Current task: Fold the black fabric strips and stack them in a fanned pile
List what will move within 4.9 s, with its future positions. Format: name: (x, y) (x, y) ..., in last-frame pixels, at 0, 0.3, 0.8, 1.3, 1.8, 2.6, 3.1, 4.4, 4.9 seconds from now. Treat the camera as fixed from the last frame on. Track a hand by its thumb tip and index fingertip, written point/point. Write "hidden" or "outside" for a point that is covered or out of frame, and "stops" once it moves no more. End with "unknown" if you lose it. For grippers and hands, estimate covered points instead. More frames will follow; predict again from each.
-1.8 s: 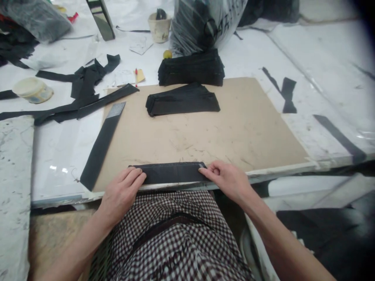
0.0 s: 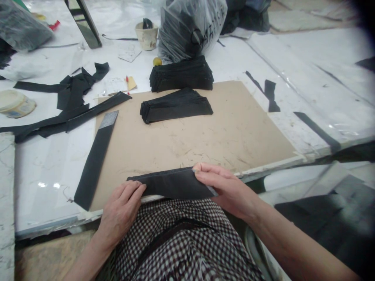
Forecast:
left hand: (138, 196)/(146, 186) (150, 204)/(155, 184) (155, 208)/(163, 187) (155, 208)/(164, 187) (166, 200)/(168, 187) (165, 202)/(174, 185) (165, 202)/(174, 186) (163, 198)/(173, 185) (163, 198)/(173, 185)
right hand: (195, 173)/(198, 183) (205, 163)/(207, 171) (204, 170)/(207, 176) (205, 171)/(210, 179) (205, 171)/(209, 178) stops

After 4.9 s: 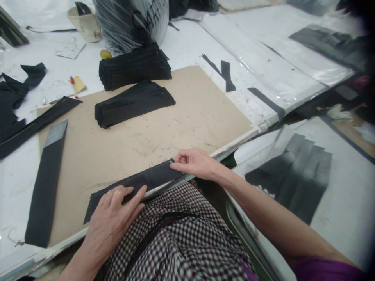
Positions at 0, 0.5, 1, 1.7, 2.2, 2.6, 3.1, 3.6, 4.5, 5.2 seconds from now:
left hand: (137, 204)/(144, 187) (137, 202)/(144, 187) (136, 202)/(143, 187) (155, 195)/(161, 185) (166, 183)/(170, 173) (166, 184)/(170, 174) (174, 184)/(174, 170) (83, 219)/(83, 209) (77, 215)/(79, 210) (82, 204)/(83, 206)
right hand: (172, 165)/(179, 167) (173, 166)/(179, 167) (173, 167)/(179, 166) (173, 167)/(178, 166) (173, 166)/(179, 167) (182, 157)/(186, 159) (187, 165)/(186, 168) (148, 201)/(138, 199) (150, 200)/(139, 194) (149, 199)/(138, 194)

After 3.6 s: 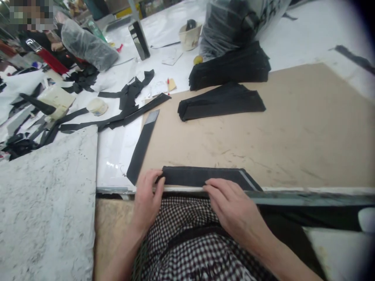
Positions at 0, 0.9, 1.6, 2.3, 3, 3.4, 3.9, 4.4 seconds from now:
left hand: (162, 180)/(163, 174) (155, 176)/(156, 173) (160, 170)/(160, 172) (161, 169)/(159, 174) (162, 169)/(161, 165) (162, 169)/(159, 167) (157, 167)/(159, 165) (180, 194)/(185, 179)
right hand: (213, 196)/(203, 189) (211, 197)/(201, 186) (211, 196)/(201, 185) (210, 194)/(201, 184) (196, 190)/(187, 181) (197, 190)/(189, 181) (197, 192)/(190, 181) (206, 199)/(203, 181)

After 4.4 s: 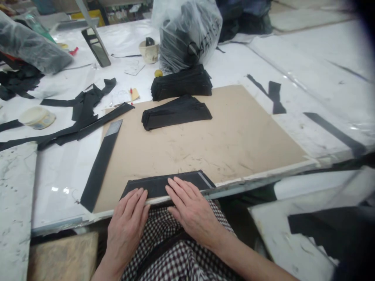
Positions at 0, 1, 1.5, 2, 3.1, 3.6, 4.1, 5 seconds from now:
left hand: (146, 208)/(150, 191) (181, 199)/(184, 192) (201, 193)/(206, 184) (200, 192)/(206, 183) (200, 193)/(204, 185) (201, 197)/(204, 187) (141, 212)/(146, 205) (126, 195)/(121, 188)
right hand: (170, 207)/(167, 189) (222, 187)/(217, 182) (215, 181)/(216, 183) (214, 182)/(213, 184) (212, 193)/(208, 175) (205, 198)/(202, 177) (225, 194)/(216, 187) (151, 199)/(146, 198)

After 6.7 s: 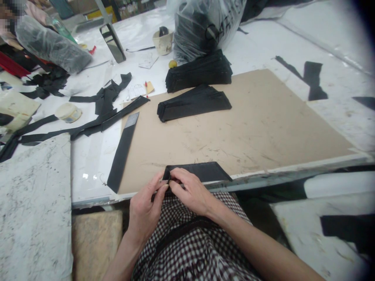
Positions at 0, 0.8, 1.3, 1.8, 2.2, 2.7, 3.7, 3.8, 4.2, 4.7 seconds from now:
black fabric strip with angled ends: (195, 172) (195, 172) (181, 175) (190, 171) (184, 174) (190, 173) (191, 173) (191, 174) (194, 173) (190, 174)
left hand: (165, 190)/(162, 172) (162, 185)/(159, 172) (138, 175)/(133, 165) (177, 189)/(163, 161) (170, 178)/(162, 163) (165, 176)/(157, 164) (166, 176)/(159, 165) (167, 176)/(159, 165) (166, 176)/(158, 164) (153, 175)/(146, 166)
right hand: (172, 181)/(173, 187) (175, 180)/(169, 181) (186, 170)/(183, 176) (183, 173)/(177, 185) (207, 180)/(203, 175) (216, 180)/(212, 175) (217, 180)/(212, 175) (217, 180)/(212, 175) (186, 184)/(178, 175) (187, 182)/(178, 174)

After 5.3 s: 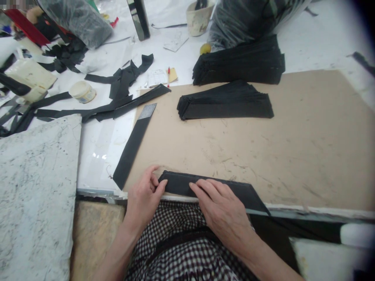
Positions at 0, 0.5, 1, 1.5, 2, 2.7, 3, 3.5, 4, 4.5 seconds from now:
left hand: (163, 180)/(158, 168) (157, 193)/(167, 185) (155, 183)/(154, 183) (157, 187)/(158, 186) (160, 188)/(159, 178) (162, 185)/(164, 174) (162, 188)/(168, 180) (163, 184)/(170, 173) (155, 197)/(161, 187) (157, 196)/(161, 184)
right hand: (202, 197)/(192, 185) (184, 198)/(174, 184) (177, 195)/(169, 183) stops

